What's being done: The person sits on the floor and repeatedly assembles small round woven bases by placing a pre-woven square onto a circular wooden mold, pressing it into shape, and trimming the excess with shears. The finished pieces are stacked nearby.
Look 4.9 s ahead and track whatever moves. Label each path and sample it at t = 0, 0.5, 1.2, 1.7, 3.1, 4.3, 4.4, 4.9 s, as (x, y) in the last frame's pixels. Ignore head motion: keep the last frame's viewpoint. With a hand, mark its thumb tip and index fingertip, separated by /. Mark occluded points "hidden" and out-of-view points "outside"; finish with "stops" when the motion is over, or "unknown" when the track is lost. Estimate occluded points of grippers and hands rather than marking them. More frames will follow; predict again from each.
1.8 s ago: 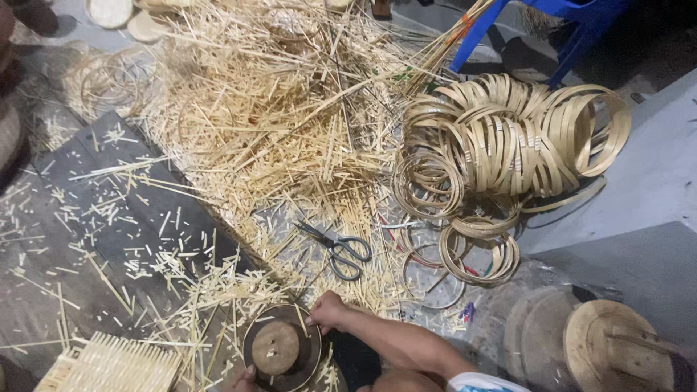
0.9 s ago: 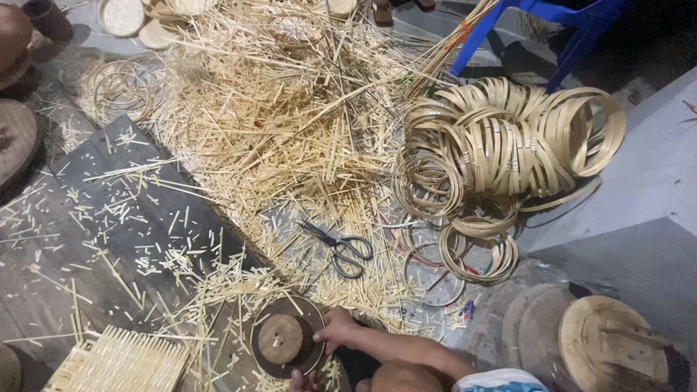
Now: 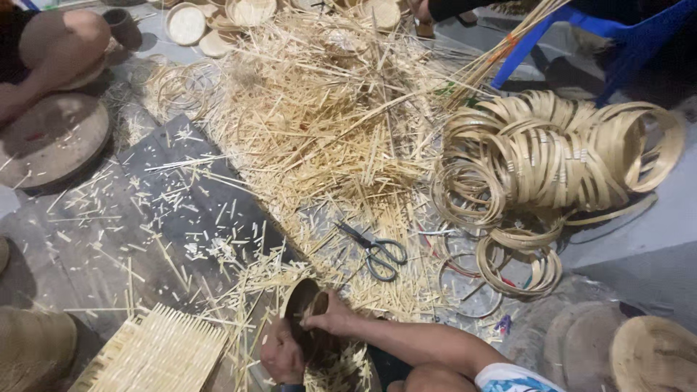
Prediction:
round wooden mold with knob: (306, 319) (329, 308) (316, 327) (289, 333) hidden hidden hidden hidden
small round woven bamboo tray: (300, 324) (309, 354) (152, 224) stops
square woven bamboo mat: (161, 354) (161, 354) (161, 354) (139, 379) (286, 329) (279, 329) stops
thin bamboo ring: (470, 285) (470, 285) (470, 285) (470, 285) hidden (454, 276) (449, 278) (350, 239)
left hand: (279, 321)/(280, 317) (275, 370)/(273, 373) (295, 336)/(300, 339) (177, 387)/(169, 385) (263, 367)/(259, 378) (217, 380)/(208, 378) (214, 378)/(207, 377) (250, 338)/(247, 331)
right hand: (305, 328)/(323, 296) (341, 309)/(339, 293) (332, 307)/(317, 316) (323, 332)/(328, 340) (318, 311)/(326, 307) (430, 280)/(434, 276) (442, 297)/(448, 287) (397, 220)/(392, 227)

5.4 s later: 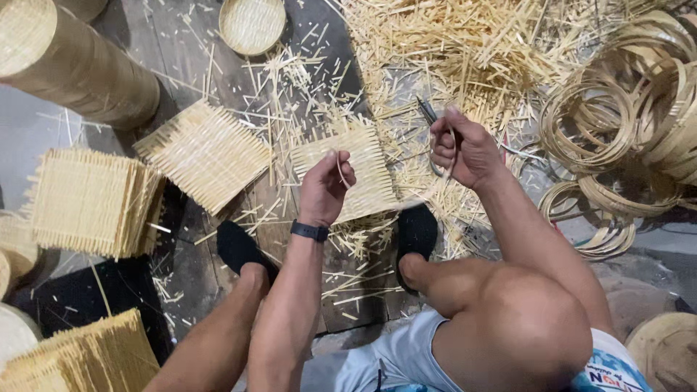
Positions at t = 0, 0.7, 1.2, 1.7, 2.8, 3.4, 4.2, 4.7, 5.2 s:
square woven bamboo mat: (346, 174) (346, 174) (346, 174) (346, 174) (346, 174) (350, 171) (339, 184) (343, 190) (346, 193)
thin bamboo ring: (395, 152) (350, 164) (335, 180) (334, 180) (337, 186) (341, 172) (336, 176) (339, 180) (342, 185)
left hand: (328, 150)/(341, 157) (290, 141)/(304, 148) (305, 194)/(298, 191) (306, 196)/(301, 195) (311, 199)/(305, 200) (325, 151)/(324, 150) (324, 153)/(320, 162) (322, 158)/(313, 156) (309, 190)/(313, 195)
right hand: (452, 106)/(438, 129) (405, 137)/(403, 136) (371, 165)/(373, 159) (373, 170)/(373, 167) (368, 174)/(373, 168) (337, 223)/(328, 198) (340, 144)/(348, 155) (320, 134)/(322, 144) (296, 169)/(317, 164)

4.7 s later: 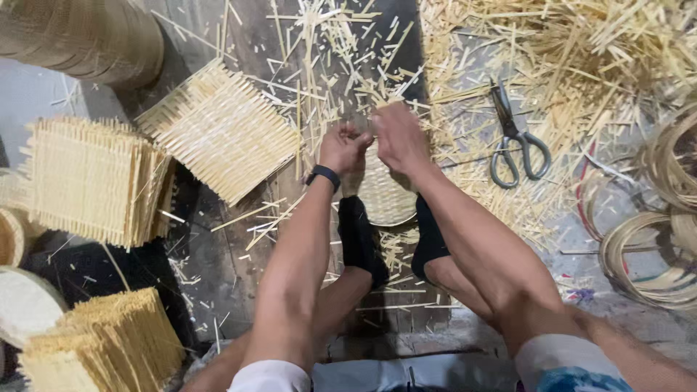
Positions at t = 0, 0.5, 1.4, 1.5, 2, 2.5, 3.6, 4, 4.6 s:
round wooden mold with knob: hidden hidden (418, 224) (412, 220) (369, 200) (389, 190) (385, 166) (387, 167) (393, 171)
square woven bamboo mat: (387, 183) (388, 187) (424, 278) (419, 267) (373, 230) (382, 215) (385, 181) (385, 180) (394, 183)
thin bamboo ring: (387, 181) (389, 181) (417, 230) (413, 224) (372, 203) (389, 193) (386, 168) (388, 169) (393, 172)
metal shears: (512, 136) (512, 136) (512, 136) (512, 136) (512, 136) (512, 136) (447, 176) (470, 189) (447, 157)
left hand: (368, 137)/(357, 131) (345, 170)/(350, 175) (405, 267)/(427, 258) (387, 260)/(412, 247) (312, 221)/(309, 209) (334, 201)/(330, 192) (411, 190)/(370, 155) (412, 190)/(370, 155) (410, 204)/(380, 157)
right hand: (372, 120)/(371, 127) (335, 158)/(360, 149) (441, 194)/(443, 179) (419, 208)/(425, 182) (359, 236)/(339, 192) (375, 214)/(361, 174) (446, 193)/(471, 183) (461, 203)/(487, 188) (459, 179)/(479, 175)

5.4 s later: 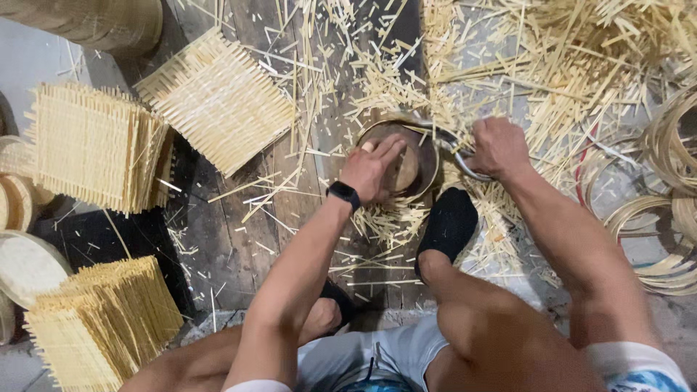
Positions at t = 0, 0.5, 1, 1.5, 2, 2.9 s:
round wooden mold with knob: (399, 160) (391, 160) (383, 161) stops
square woven bamboo mat: (399, 161) (391, 163) (383, 163) stops
thin bamboo ring: (399, 160) (391, 161) (383, 163) stops
metal shears: (449, 139) (450, 137) (448, 141) (444, 139) (435, 136) (432, 136)
left hand: (385, 188)/(403, 136) (395, 190)/(387, 135) (400, 187)/(371, 142) (398, 185)/(376, 137) (403, 188)/(377, 139) (390, 200)/(406, 151)
right hand: (464, 155)/(485, 142) (458, 158)/(485, 154) (462, 158)/(482, 147) (449, 154)/(478, 140) (450, 143)/(469, 130) (452, 150)/(464, 132)

